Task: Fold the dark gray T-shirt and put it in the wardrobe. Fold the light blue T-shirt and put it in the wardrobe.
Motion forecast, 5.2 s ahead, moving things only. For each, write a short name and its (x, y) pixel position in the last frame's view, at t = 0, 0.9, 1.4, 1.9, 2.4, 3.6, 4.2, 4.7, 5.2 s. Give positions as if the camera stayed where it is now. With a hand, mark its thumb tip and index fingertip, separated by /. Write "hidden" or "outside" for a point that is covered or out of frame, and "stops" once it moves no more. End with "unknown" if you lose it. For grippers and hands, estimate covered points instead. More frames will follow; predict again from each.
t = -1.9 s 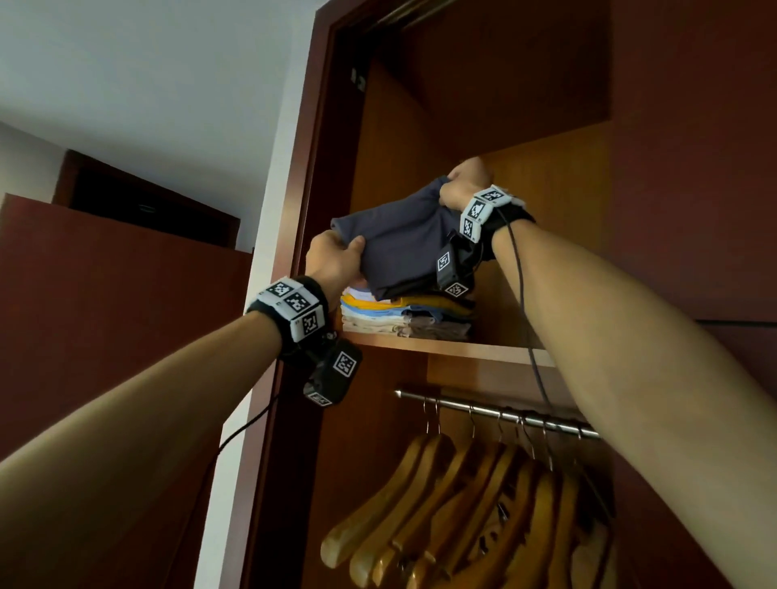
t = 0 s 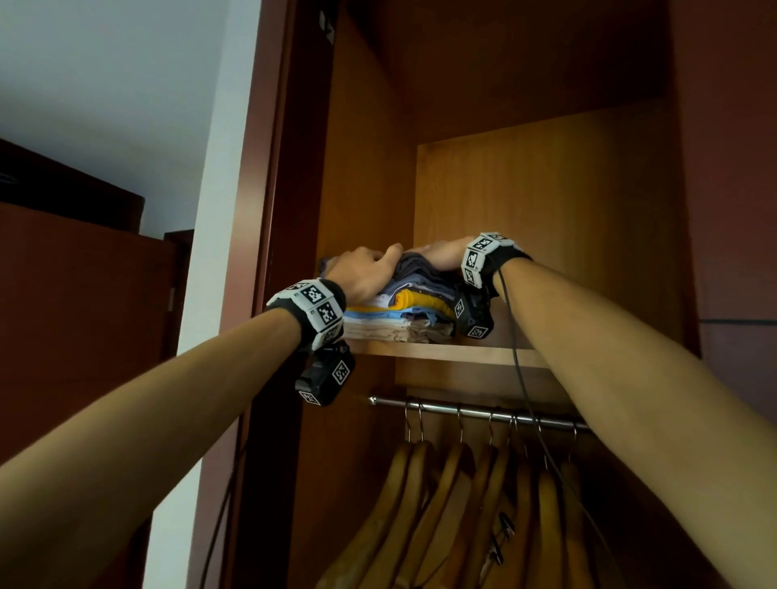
left hand: (400, 238)/(390, 280) (767, 269)/(744, 252) unknown
right hand: (400, 265)/(399, 261) outside unknown

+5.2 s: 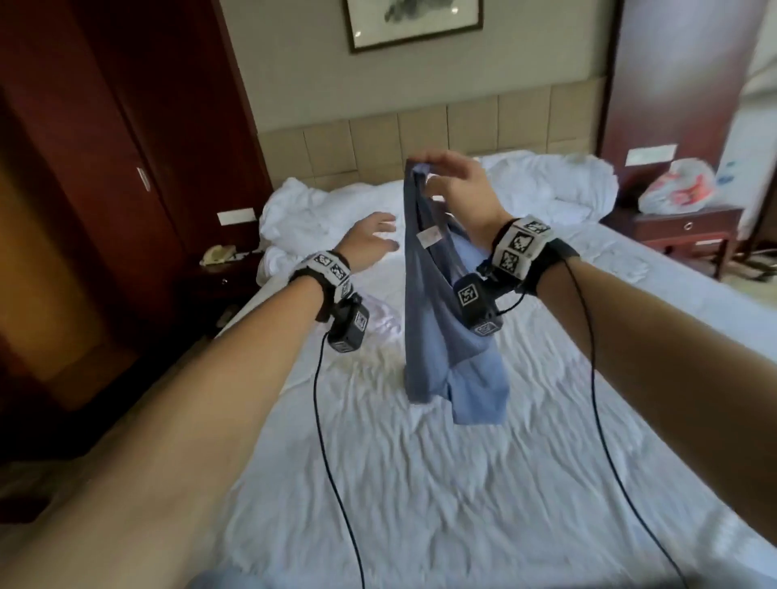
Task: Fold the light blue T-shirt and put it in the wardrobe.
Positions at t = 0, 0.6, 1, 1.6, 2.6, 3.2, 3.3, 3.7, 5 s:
light blue T-shirt: (444, 322) (476, 374) (472, 261) (485, 350) (405, 295) (371, 270) (374, 275) (413, 294) (468, 296)
left hand: (398, 242)/(400, 223) (477, 147)/(476, 148) (451, 155)/(452, 145) (463, 222)/(460, 215) (381, 124)/(377, 115) (326, 80)/(303, 87) (325, 115)/(295, 117) (323, 189)/(328, 184) (278, 87)/(278, 39)
right hand: (433, 183)/(415, 161) (519, 99)/(515, 59) (502, 222)/(516, 184) (498, 249)/(493, 219) (435, 266)/(437, 264) (440, 187)/(448, 190) (457, 174)/(462, 176) (476, 151)/(484, 155) (703, 6)/outside

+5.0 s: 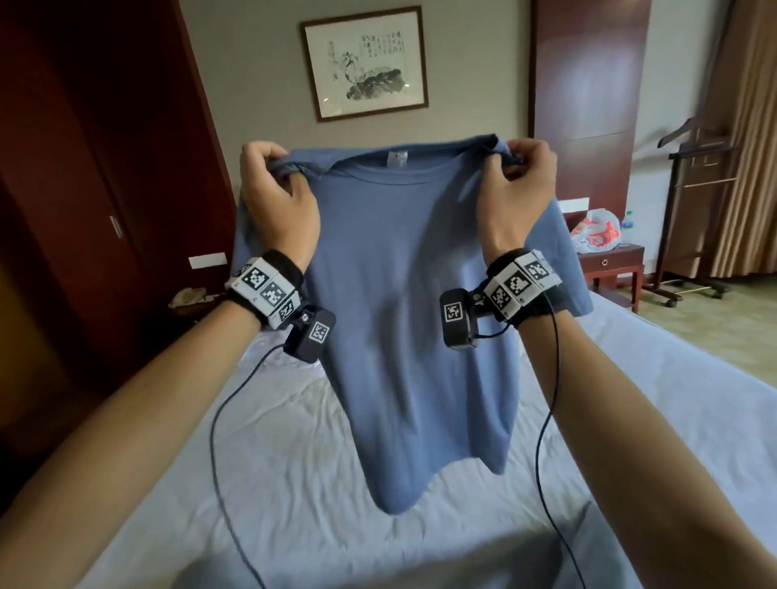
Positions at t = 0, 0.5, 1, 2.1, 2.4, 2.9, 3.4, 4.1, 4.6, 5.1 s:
light blue T-shirt: (413, 316) (406, 443) (411, 473) (425, 474) (423, 475) (418, 476) (408, 482) (420, 474) (419, 470) (417, 468)
left hand: (285, 190)/(287, 166) (340, 342)/(339, 337) (366, 387)/(355, 392) (471, 437)/(451, 391) (471, 438)/(463, 391) (464, 431)/(446, 387) (325, 415)/(321, 406) (288, 428)/(281, 434) (300, 420)/(296, 426) (311, 423)/(305, 426)
right hand: (500, 159)/(505, 156) (451, 333)/(454, 333) (436, 386)/(438, 387) (485, 404)/(503, 404) (521, 397)/(524, 395) (472, 407)/(478, 393) (381, 415)/(382, 393) (330, 422)/(350, 399) (324, 417)/(337, 395) (329, 423)/(343, 406)

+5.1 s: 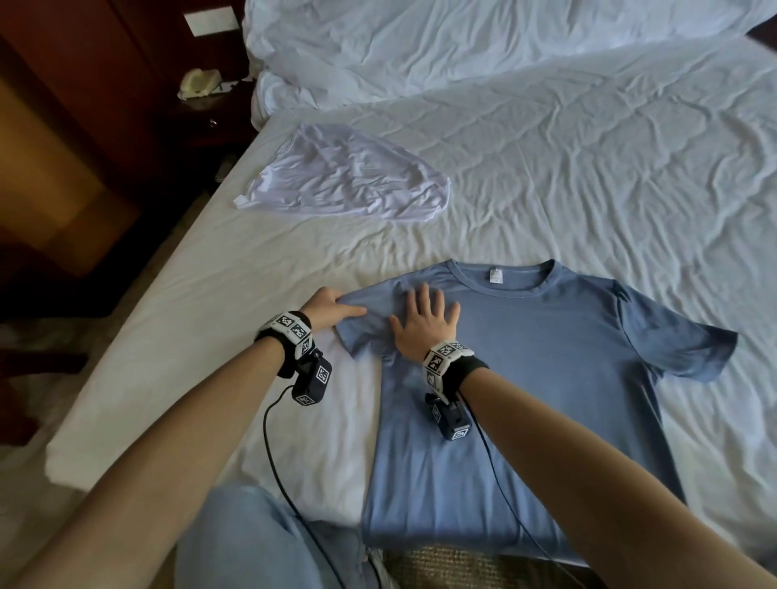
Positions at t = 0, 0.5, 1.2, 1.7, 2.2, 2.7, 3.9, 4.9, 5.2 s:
light blue T-shirt: (520, 401) (525, 402) (517, 401) (511, 402) (506, 401) (517, 405) (518, 407) (511, 420) (512, 436)
left hand: (366, 312)/(356, 313) (428, 275)/(423, 290) (383, 363)/(376, 371) (418, 294)/(420, 273) (435, 292)/(446, 258) (649, 381)/(619, 299) (522, 375)/(498, 325) (399, 442)/(371, 428) (389, 470)/(373, 489)
right hand: (391, 317)/(411, 289) (445, 284)/(424, 299) (452, 330)/(445, 299) (434, 329)/(443, 295) (504, 317)/(517, 285) (677, 345)/(697, 327) (604, 371)/(601, 358) (644, 444)/(680, 418) (644, 495)/(665, 515)

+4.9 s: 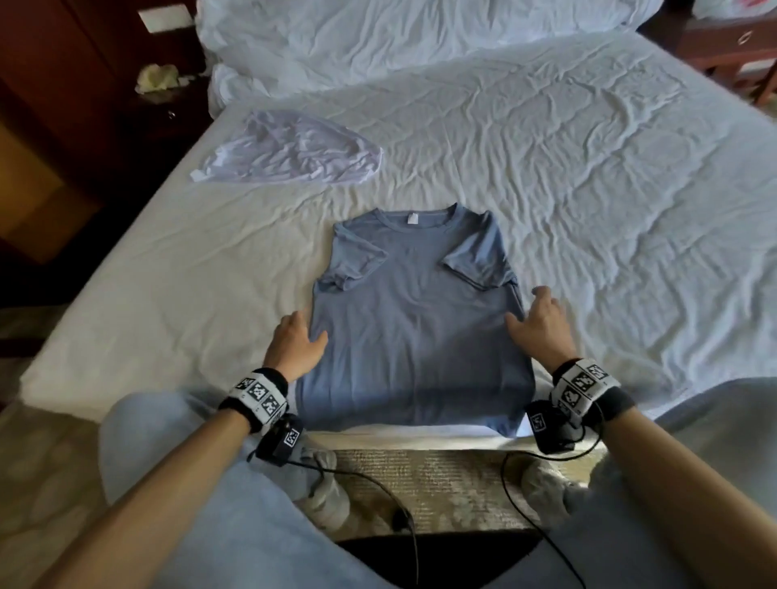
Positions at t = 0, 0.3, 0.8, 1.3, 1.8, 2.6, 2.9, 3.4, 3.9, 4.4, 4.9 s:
light blue T-shirt: (415, 316) (413, 324) (409, 331) (411, 327) (409, 341) (403, 311) (404, 283) (410, 263) (415, 253) stops
left hand: (326, 334)/(305, 330) (319, 358)/(305, 367) (322, 428)/(322, 414) (313, 461)/(312, 448) (348, 403)/(338, 403) (297, 255)/(300, 268) (295, 224)/(300, 228) (317, 213)/(319, 212) (334, 215)/(333, 203) (381, 228)/(366, 204) (504, 304)/(502, 284)
right hand: (507, 318)/(535, 300) (505, 351)/(520, 364) (505, 452)/(509, 436) (522, 469)/(521, 462) (479, 418)/(479, 420) (512, 247)/(505, 258) (513, 207)/(506, 217) (507, 203)/(502, 204) (507, 193)/(500, 196) (475, 203)/(487, 189) (526, 239)/(519, 240)

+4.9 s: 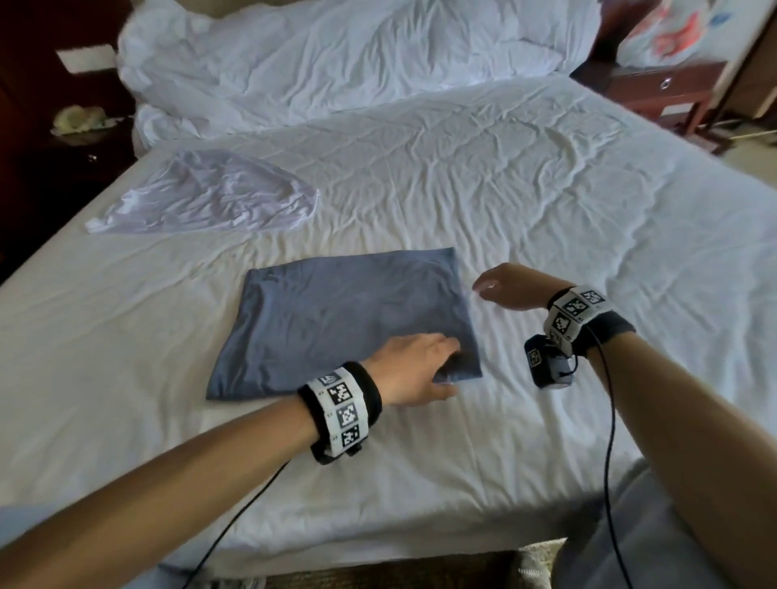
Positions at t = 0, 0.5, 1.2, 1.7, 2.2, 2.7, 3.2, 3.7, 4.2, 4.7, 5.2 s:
light blue T-shirt: (350, 321) (363, 316) (391, 322) (366, 324) (344, 334) (327, 337) (323, 341) (324, 339) (312, 340) (328, 327) (328, 327)
left hand: (461, 384)/(457, 355) (470, 351)/(463, 348) (525, 362)/(510, 366) (445, 342)/(425, 360) (296, 370)/(286, 394) (257, 391)/(257, 418) (249, 394)/(244, 419) (250, 393)/(241, 417) (251, 369)/(240, 366) (304, 371)/(295, 328) (307, 410)/(305, 392)
right hand: (483, 293)/(474, 293) (454, 272)/(451, 278) (503, 275)/(484, 274) (472, 245)/(450, 246) (363, 261)/(350, 268) (330, 272)/(318, 279) (313, 273)/(303, 279) (281, 295)/(281, 290) (294, 300)/(294, 268) (343, 383)/(339, 340) (357, 410)/(357, 388)

